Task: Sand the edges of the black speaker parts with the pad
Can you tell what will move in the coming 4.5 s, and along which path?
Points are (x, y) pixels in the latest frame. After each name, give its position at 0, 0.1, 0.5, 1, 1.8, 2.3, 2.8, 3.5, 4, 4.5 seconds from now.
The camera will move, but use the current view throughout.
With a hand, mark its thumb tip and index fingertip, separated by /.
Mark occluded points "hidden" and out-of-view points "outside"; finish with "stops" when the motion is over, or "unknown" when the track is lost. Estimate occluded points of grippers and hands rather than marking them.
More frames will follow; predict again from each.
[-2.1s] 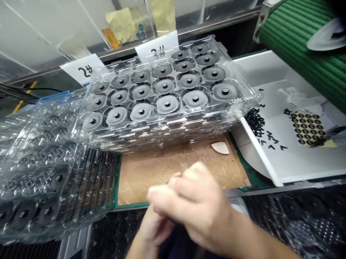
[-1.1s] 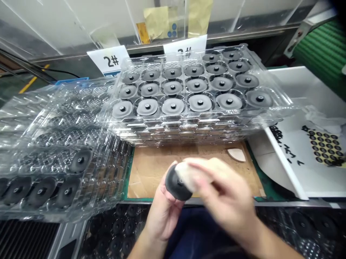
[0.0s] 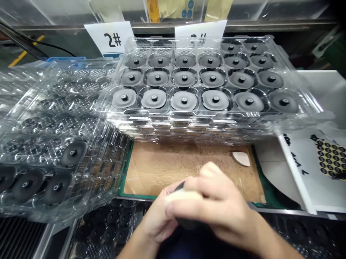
black round speaker part: (187, 205) (190, 199) (214, 195) (201, 193) (184, 191) (187, 197) (194, 209) (219, 192) (239, 212) (239, 215)
white triangular sanding pad: (176, 199) (194, 163) (212, 180) (186, 201) (186, 211) (197, 182) (174, 184) (204, 170) stops
left hand: (190, 203)/(194, 183) (191, 208)/(196, 178) (206, 198)/(212, 176) (230, 209)/(224, 182) (186, 192)/(182, 170) (183, 208)/(183, 173) (193, 207)/(199, 186) (221, 205)/(193, 159) (246, 228)/(211, 165) (245, 238)/(213, 169)
right hand: (194, 193)/(176, 198) (210, 172)/(196, 170) (220, 181)/(213, 173) (250, 201)/(223, 201) (193, 208)/(180, 204) (210, 192)/(196, 184) (203, 193)/(180, 193) (228, 182)/(218, 181) (254, 223)/(246, 211) (254, 227)/(253, 224)

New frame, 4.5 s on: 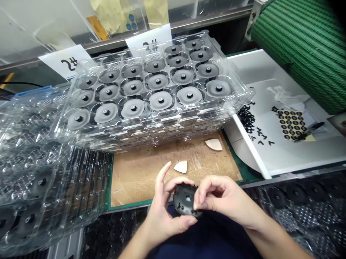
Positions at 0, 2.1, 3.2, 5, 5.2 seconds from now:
black round speaker part: (188, 200) (243, 152) (141, 180) (159, 209) (146, 202)
white triangular sanding pad: (181, 167) (181, 167) (149, 170) (135, 194) (177, 163)
left hand: (195, 218)/(170, 164) (165, 188)/(179, 178) (130, 188)/(143, 169) (149, 214)/(169, 185) (134, 216)/(155, 178)
right hand: (195, 207)/(200, 204) (230, 159)/(236, 127) (152, 173)/(146, 165) (157, 191)/(142, 189) (177, 162)/(172, 158)

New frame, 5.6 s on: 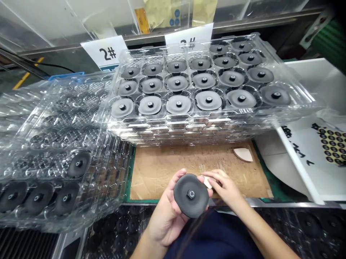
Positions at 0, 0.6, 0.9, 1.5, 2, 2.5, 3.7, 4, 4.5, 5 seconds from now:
black round speaker part: (191, 195) (197, 195) (201, 197) (197, 195) (195, 183) (206, 179) (229, 204) (217, 201) (219, 195) (220, 190)
white triangular sanding pad: (208, 183) (207, 186) (207, 185) (208, 183) (221, 175) (203, 193) (232, 162) (221, 190) (217, 195) (210, 207)
left hand: (179, 207)/(184, 172) (186, 209)/(189, 174) (192, 209)/(193, 174) (182, 201)/(189, 173) (185, 186)/(191, 167) (214, 193)/(203, 169) (221, 210)/(224, 178) (203, 207)/(212, 176) unknown
right hand: (209, 178)/(201, 176) (208, 180)/(200, 179) (208, 181)/(201, 179) (204, 188)/(200, 178) (219, 172)/(211, 167) (215, 186)/(200, 184) (242, 163)/(229, 159) (220, 187)/(212, 183) (223, 199)/(201, 197) (239, 198)/(215, 196)

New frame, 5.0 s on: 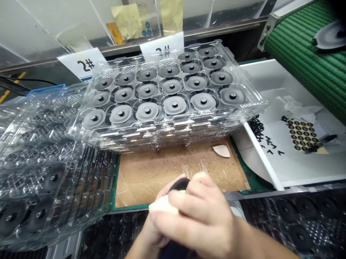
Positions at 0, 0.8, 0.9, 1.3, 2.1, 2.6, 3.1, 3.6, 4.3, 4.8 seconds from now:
black round speaker part: (181, 190) (176, 183) (174, 186) (173, 193) (152, 184) (161, 184) (170, 188) (173, 184) (169, 185) (165, 199)
white triangular sanding pad: (161, 206) (177, 198) (180, 201) (177, 210) (187, 188) (182, 179) (176, 203) (174, 192) (156, 204) (182, 203)
left hand: (174, 196)/(184, 177) (173, 187)/(176, 169) (172, 190)/(175, 171) (167, 196)/(172, 174) (138, 190)/(153, 171) (153, 192)/(160, 172) (166, 192)/(168, 172) (173, 186)/(170, 168) (170, 193)/(169, 173) (159, 210)/(165, 176)
right hand: (180, 195)/(166, 196) (181, 192)/(168, 192) (175, 192)/(163, 195) (182, 206)/(169, 215) (186, 182)/(183, 179) (182, 181)/(176, 174) (183, 197)/(172, 199) (180, 194)/(168, 196) (166, 204)/(152, 200) (183, 196)/(173, 197)

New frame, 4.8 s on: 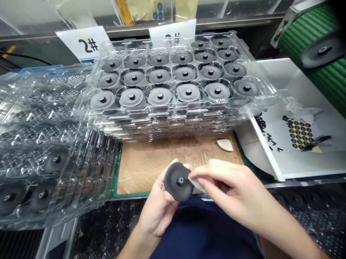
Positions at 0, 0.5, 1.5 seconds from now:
black round speaker part: (179, 181) (185, 202) (201, 177)
white triangular sanding pad: (198, 184) (169, 190) (199, 155)
left hand: (175, 189)/(176, 161) (186, 186)/(186, 175) (204, 193)/(180, 153)
right hand: (197, 179)/(186, 180) (186, 189)/(168, 198) (212, 167)/(208, 166)

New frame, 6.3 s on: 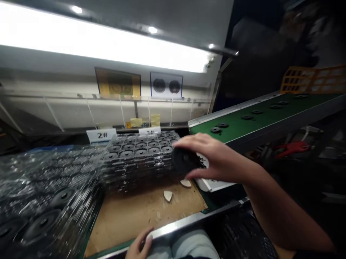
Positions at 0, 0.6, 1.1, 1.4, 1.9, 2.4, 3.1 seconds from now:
black round speaker part: (185, 160) (165, 213) (146, 188) (147, 185) (147, 186) (153, 177) (152, 180)
white triangular sanding pad: (168, 196) (168, 196) (168, 192) (159, 201) (149, 181) (146, 177) (158, 177)
right hand: (184, 174)/(174, 146) (163, 227)/(158, 206) (166, 192)/(165, 190) (161, 196)/(158, 197) (148, 179)/(142, 179) (153, 175)/(147, 174) (160, 176)/(155, 175)

